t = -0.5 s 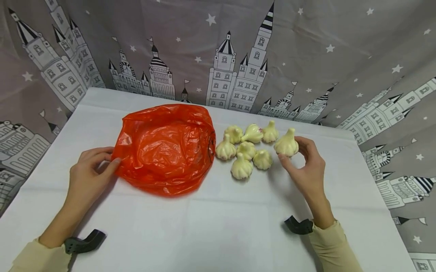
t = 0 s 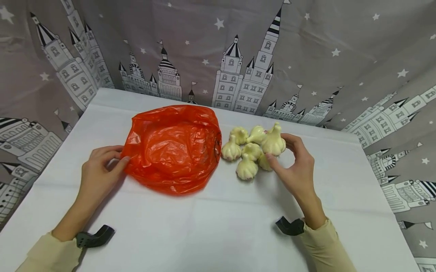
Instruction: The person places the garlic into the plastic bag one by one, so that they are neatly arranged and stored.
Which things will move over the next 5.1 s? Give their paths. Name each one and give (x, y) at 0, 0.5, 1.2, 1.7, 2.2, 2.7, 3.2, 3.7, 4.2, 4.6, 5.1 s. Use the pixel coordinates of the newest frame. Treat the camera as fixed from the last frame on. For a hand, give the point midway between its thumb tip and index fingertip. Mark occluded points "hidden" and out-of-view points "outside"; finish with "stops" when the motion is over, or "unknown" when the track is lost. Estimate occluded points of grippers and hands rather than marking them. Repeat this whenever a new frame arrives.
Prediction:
white garlic bulb: (273, 142) (249, 135) (197, 128) (178, 123) (151, 119) (152, 133) (151, 145) (150, 150) (150, 151) (150, 147) (150, 147)
right hand: (265, 145) (240, 138) (190, 132) (170, 127) (144, 122) (143, 136) (143, 147) (142, 152) (144, 146) (151, 144) (166, 147)

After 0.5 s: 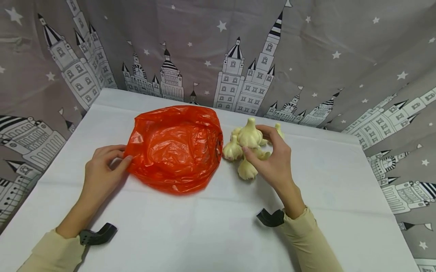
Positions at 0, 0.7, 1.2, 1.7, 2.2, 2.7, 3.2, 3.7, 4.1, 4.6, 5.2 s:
white garlic bulb: (250, 135) (199, 128) (180, 123) (154, 118) (154, 133) (154, 145) (153, 150) (153, 150) (152, 147) stops
right hand: (242, 138) (193, 131) (173, 127) (147, 121) (146, 136) (145, 147) (145, 151) (146, 146) (154, 144) (169, 147) (190, 146)

